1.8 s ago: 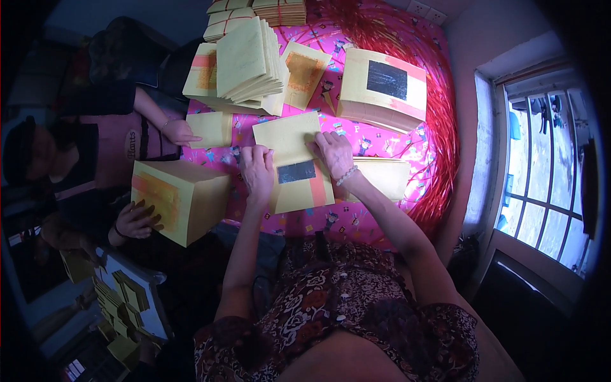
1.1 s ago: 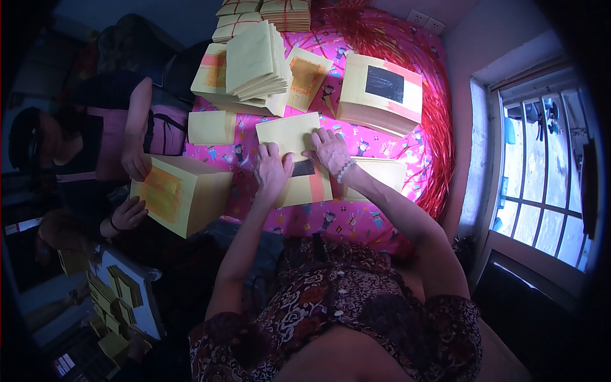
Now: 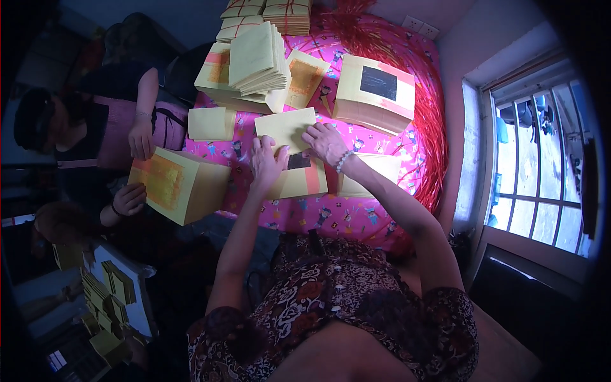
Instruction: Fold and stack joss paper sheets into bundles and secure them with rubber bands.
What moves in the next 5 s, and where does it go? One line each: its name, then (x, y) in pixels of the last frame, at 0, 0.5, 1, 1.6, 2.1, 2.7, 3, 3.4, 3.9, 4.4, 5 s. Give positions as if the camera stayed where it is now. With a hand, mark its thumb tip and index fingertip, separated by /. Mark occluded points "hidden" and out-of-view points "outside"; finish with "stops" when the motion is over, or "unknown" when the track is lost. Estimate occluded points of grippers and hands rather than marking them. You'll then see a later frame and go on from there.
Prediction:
yellow joss paper sheet: (285, 131) (283, 125) (359, 145) (357, 166) (354, 167) (364, 170) (364, 170) (363, 170) (370, 170) stops
left hand: (285, 147)/(271, 142) (262, 136)/(255, 134) (337, 155)/(333, 146) (340, 176)/(329, 169) (339, 177)/(327, 168) (347, 184)/(336, 176) (348, 205)/(334, 196) (351, 195)/(347, 191) (359, 199)/(354, 193) (366, 198)/(353, 188) (368, 201)/(352, 188)
right hand: (305, 154)/(307, 139) (304, 145)/(307, 140) (383, 157)/(384, 153) (376, 175)/(381, 171) (374, 177)/(380, 175) (366, 185)/(368, 170) (368, 196)/(368, 170) (370, 195)/(369, 169) (374, 193)/(373, 167) stops

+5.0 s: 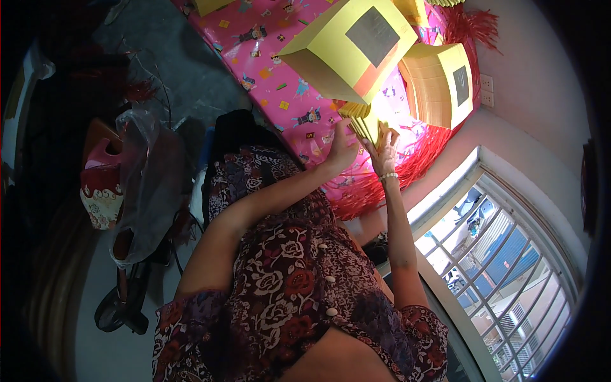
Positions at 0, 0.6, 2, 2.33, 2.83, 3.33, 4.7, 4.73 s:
yellow joss paper sheet: (372, 37) (372, 37) (375, 43) (371, 33) (368, 22) stops
left hand: (355, 144)/(351, 119) (349, 138)/(354, 131) (334, 81)/(348, 64) (335, 26)/(329, 16) (349, 14)/outside (332, 14)/outside (357, 46)/(350, 20) (358, 47)/(349, 20)
right hand: (364, 141)/(382, 123) (367, 137)/(389, 120) (374, 96)/(374, 96) (400, 90)/(392, 85) (398, 63)/(393, 72) (393, 63)/(387, 73) (385, 63)/(392, 64) (384, 63)/(391, 64)

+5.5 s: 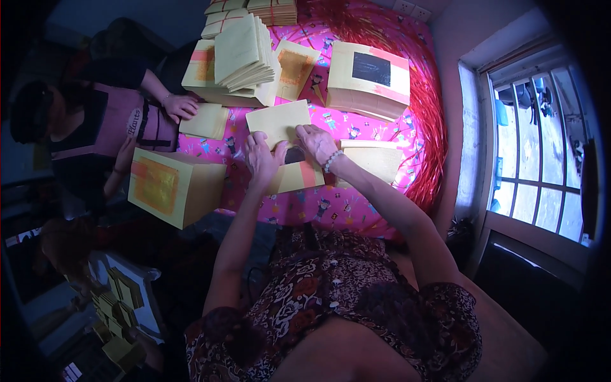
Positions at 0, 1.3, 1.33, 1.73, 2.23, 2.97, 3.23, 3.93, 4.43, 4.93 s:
yellow joss paper sheet: (279, 124) (333, 125) (343, 129) (361, 156) (357, 162) (354, 165) (352, 164) (356, 158) stops
left hand: (283, 142)/(264, 136) (293, 138)/(294, 135) (306, 141)/(307, 138) (337, 161)/(332, 160) (335, 171)/(325, 168) (333, 173)/(327, 173) (332, 175)/(322, 170) (338, 168)/(322, 171) (344, 180)/(340, 167) (218, 59)/(204, 55)
right hand: (296, 143)/(300, 136) (374, 161)/(373, 158) (374, 161)/(374, 156) (384, 153)/(377, 154) (373, 167)/(378, 163) (374, 170)/(375, 172) (369, 169)/(370, 170) (379, 161)/(385, 156) (357, 102)/(367, 92) (256, 42)/(286, 52)

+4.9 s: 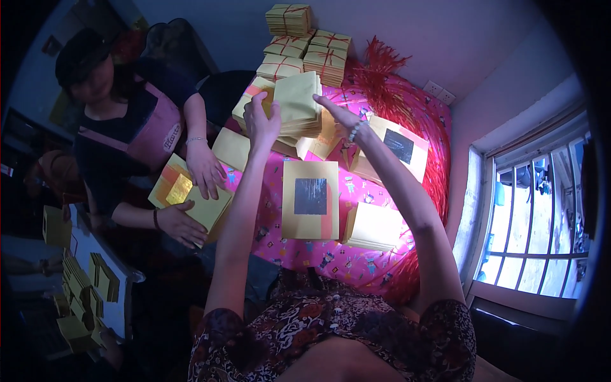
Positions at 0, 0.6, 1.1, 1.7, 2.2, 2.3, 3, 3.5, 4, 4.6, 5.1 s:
thick stack of folded joss paper: (297, 102) (302, 107) (309, 98) (393, 124) (430, 150) (434, 156) (428, 178) (391, 201) (370, 214) (394, 202) (371, 222)
folded yellow joss paper sheet: (232, 148) (232, 148) (236, 154) (229, 160) (267, 113) (272, 103) (274, 109) (304, 114) stops
left hand: (276, 104)/(263, 94) (262, 139)/(249, 136) (238, 164)/(231, 178) (235, 168)/(228, 171) (294, 111)/(293, 109) (296, 95)/(297, 95) (306, 104)/(312, 115) (390, 197)/(383, 190) (370, 215)/(371, 212) (355, 219)/(357, 221) (346, 239)/(345, 243)
right hand: (315, 100)/(331, 112) (305, 110)/(312, 123) (318, 103)/(316, 111) (411, 137)/(401, 134) (445, 171)/(434, 165) (447, 177)/(436, 171) (441, 200)/(429, 193) (405, 217)/(397, 209) (384, 231)/(384, 225) (411, 205)/(401, 203) (384, 215)/(374, 211)

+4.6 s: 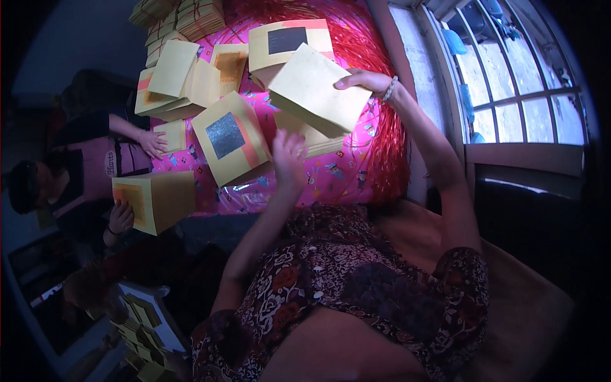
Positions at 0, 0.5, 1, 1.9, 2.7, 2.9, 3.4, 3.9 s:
thick stack of folded joss paper: (319, 91) (300, 123) (305, 128) (304, 129) (311, 138) stops
short stack of folded joss paper: (314, 140) (314, 140) (314, 140) (313, 154) hidden hidden hidden hidden
left hand: (278, 133)/(288, 131) (293, 153)/(297, 156) (295, 158)/(298, 158) (302, 147)/(314, 146) (293, 129)/(302, 130) (288, 129)/(302, 130) (282, 130)/(299, 131) (286, 129)/(293, 126)
right hand: (333, 87)/(326, 88) (312, 110)/(304, 110) (312, 118)/(304, 118) (312, 124)/(306, 123) (320, 140)/(313, 145) (313, 142)/(306, 143) (309, 137)/(302, 140) (305, 122)/(296, 127)

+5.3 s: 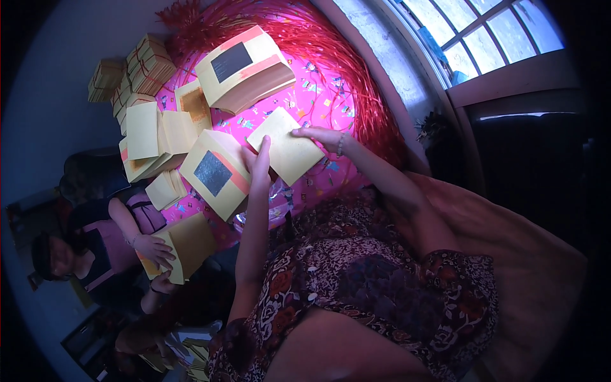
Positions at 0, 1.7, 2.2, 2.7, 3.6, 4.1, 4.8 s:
red tying string: hidden hidden (307, 83) (299, 108) (283, 142) (292, 145) (306, 154)
left hand: (260, 138)/(247, 137) (259, 117)/(268, 122) (259, 106)/(267, 105) (228, 91)/(237, 80) (248, 166)/(254, 157) (264, 164)/(267, 158) (275, 168)/(282, 162)
right hand: (290, 132)/(287, 141) (339, 143)/(342, 138) (338, 89)/(340, 87) (353, 114)/(358, 115) (305, 112)/(312, 122) (312, 120)/(314, 127) (312, 131)/(313, 133)

